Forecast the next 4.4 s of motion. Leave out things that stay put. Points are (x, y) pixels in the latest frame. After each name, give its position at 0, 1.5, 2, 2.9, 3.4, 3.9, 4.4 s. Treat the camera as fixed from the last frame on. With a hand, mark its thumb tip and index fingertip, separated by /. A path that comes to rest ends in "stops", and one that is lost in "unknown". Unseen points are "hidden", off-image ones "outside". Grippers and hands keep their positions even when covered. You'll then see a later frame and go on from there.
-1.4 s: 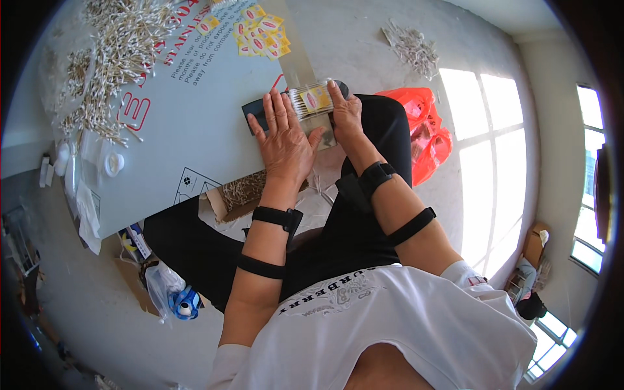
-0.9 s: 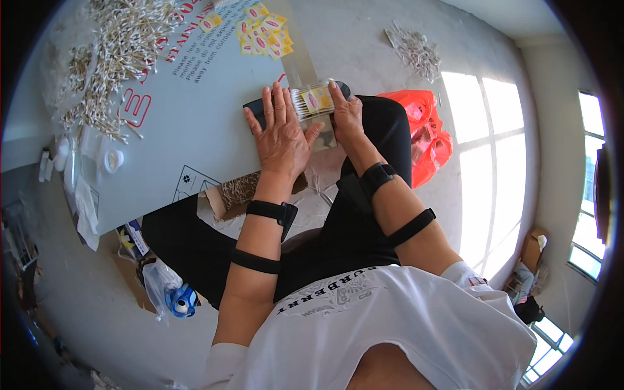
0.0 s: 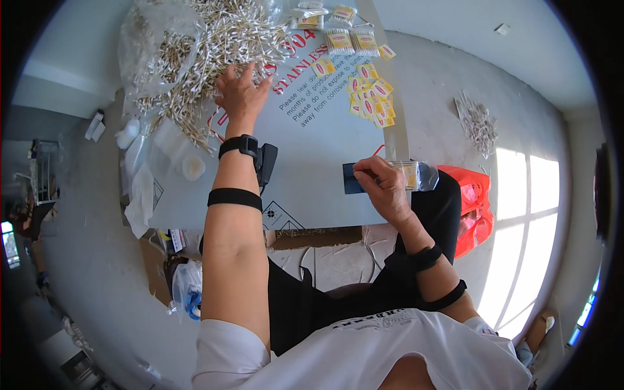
bunch of wooden cotton swabs: (248, 71) (283, 130) (318, 178) (291, 141) (308, 162) (312, 169) (311, 166)
left hand: (262, 84)/(249, 67) (279, 153)/(275, 135) (300, 181)/(301, 173) (275, 154)/(270, 151) (287, 154)/(291, 143) (290, 153)/(290, 149) (294, 159)/(295, 156)
right hand: (360, 173)/(360, 169) (335, 179)/(334, 173) (336, 185)/(338, 173) (317, 154)/(322, 142) (342, 161)/(344, 154) (339, 184)/(339, 177) (326, 176)/(323, 157)

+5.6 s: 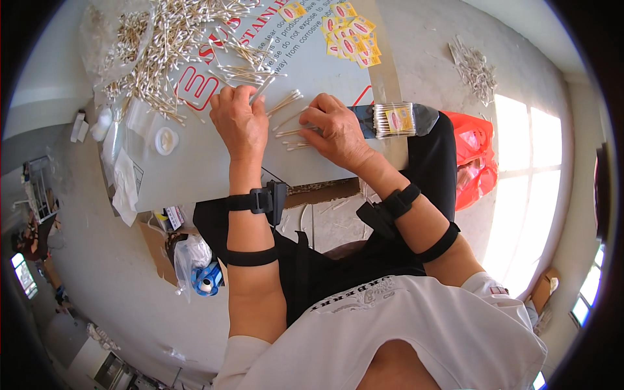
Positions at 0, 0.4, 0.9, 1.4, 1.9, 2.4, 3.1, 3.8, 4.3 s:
bunch of wooden cotton swabs: (289, 119) (304, 120) (305, 135) stops
left hand: (260, 100)/(256, 94) (287, 109)/(287, 106) (278, 118)/(270, 107) (263, 105)/(263, 100) (242, 87)/(240, 77) (239, 83)/(239, 76) (241, 85)/(240, 78) (245, 109)/(251, 101) (274, 109)/(272, 105)
right hand: (306, 134)/(309, 125) (327, 115)/(325, 108) (327, 114)/(327, 103) (292, 77)/(293, 67) (295, 80)/(296, 75) (298, 95)/(301, 89) (283, 85)/(285, 86) (314, 110)/(315, 106) (312, 106)/(313, 98)

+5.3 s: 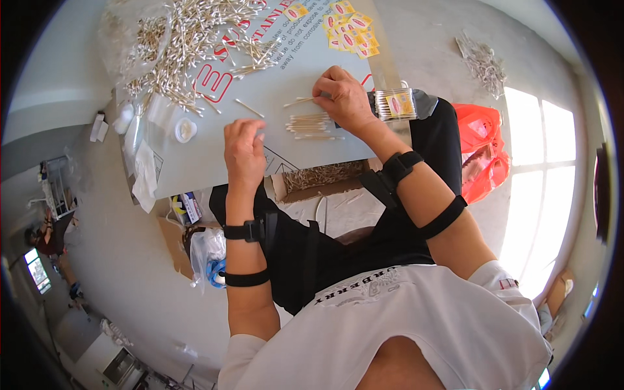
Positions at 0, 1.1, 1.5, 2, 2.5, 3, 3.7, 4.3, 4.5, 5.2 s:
bunch of wooden cotton swabs: (309, 124) (320, 112) (313, 115) (321, 115) (316, 115) (321, 114) (319, 111) (312, 114) stops
left hand: (266, 139)/(266, 126) (327, 126)/(306, 92) (289, 100)/(277, 79) (309, 106)/(307, 92) (287, 108)/(274, 87) (323, 130)/(307, 92) (298, 117)/(271, 90) (288, 106)/(279, 90) (298, 124)/(298, 118) (314, 173)/(311, 171)
right hand: (319, 99)/(321, 95) (345, 109)/(344, 91) (329, 95)/(328, 77) (344, 95)/(339, 81) (338, 91)/(331, 76) (336, 103)/(334, 94) (350, 103)/(347, 93) (328, 110)/(326, 96) (323, 123)/(323, 118) (320, 124)/(323, 121)

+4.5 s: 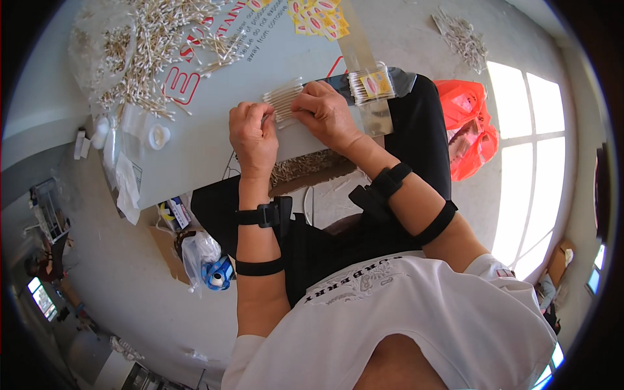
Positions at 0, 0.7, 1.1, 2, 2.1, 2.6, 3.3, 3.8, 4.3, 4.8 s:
bunch of wooden cotton swabs: (283, 102) (282, 102) (289, 101) (296, 104) (297, 103) (300, 104) (300, 102) (310, 97) (313, 98) (320, 95)
left hand: (270, 116)/(269, 109) (293, 165)/(289, 163) (284, 115)/(263, 85) (303, 120)/(282, 85) (305, 120)/(283, 84) (310, 125)/(287, 86) (292, 91)/(270, 70) (311, 96)/(286, 67) (331, 126)/(303, 85) (329, 123)/(305, 85)
right hand: (296, 112)/(296, 107) (294, 113)/(296, 110) (311, 85)/(306, 72) (316, 78)/(310, 62) (314, 82)/(308, 67) (304, 86)/(297, 70) (310, 85)/(304, 69) (324, 91)/(320, 67) (320, 114)/(312, 84) (362, 90)/(363, 60)

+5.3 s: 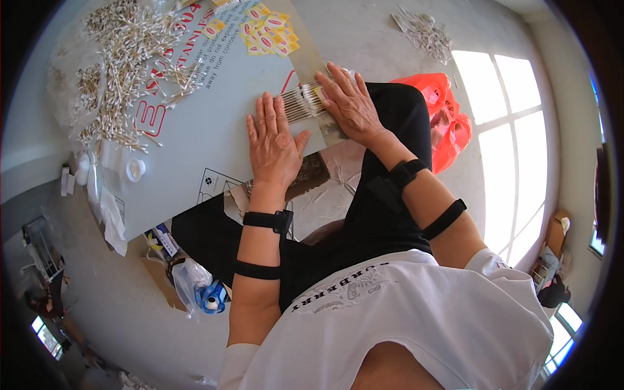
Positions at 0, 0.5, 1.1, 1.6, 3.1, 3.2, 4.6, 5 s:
bunch of wooden cotton swabs: (288, 107) (295, 103) hidden hidden (296, 103) stops

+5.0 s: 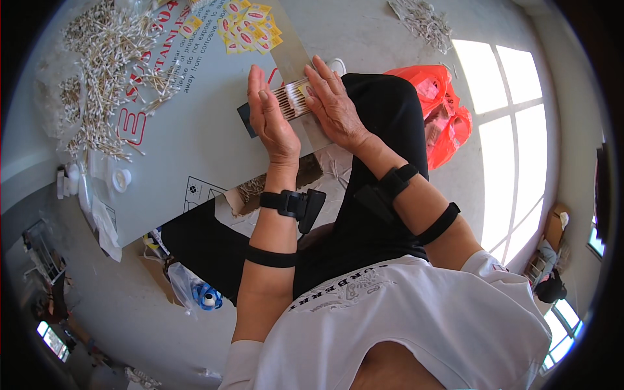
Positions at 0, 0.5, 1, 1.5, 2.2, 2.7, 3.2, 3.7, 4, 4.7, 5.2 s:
bunch of wooden cotton swabs: (284, 101) (285, 100) (291, 99) (294, 99) (292, 99) (294, 99) (301, 96) (295, 96) (298, 96) (298, 98) (295, 94)
left hand: (260, 90)/(255, 67) (259, 91)/(258, 66) (259, 91)/(258, 63) (271, 91)/(259, 64) (261, 90)/(252, 66) (265, 90)/(256, 65) (282, 82)/(267, 55) (265, 93)/(262, 65) (261, 96)/(256, 68) unknown

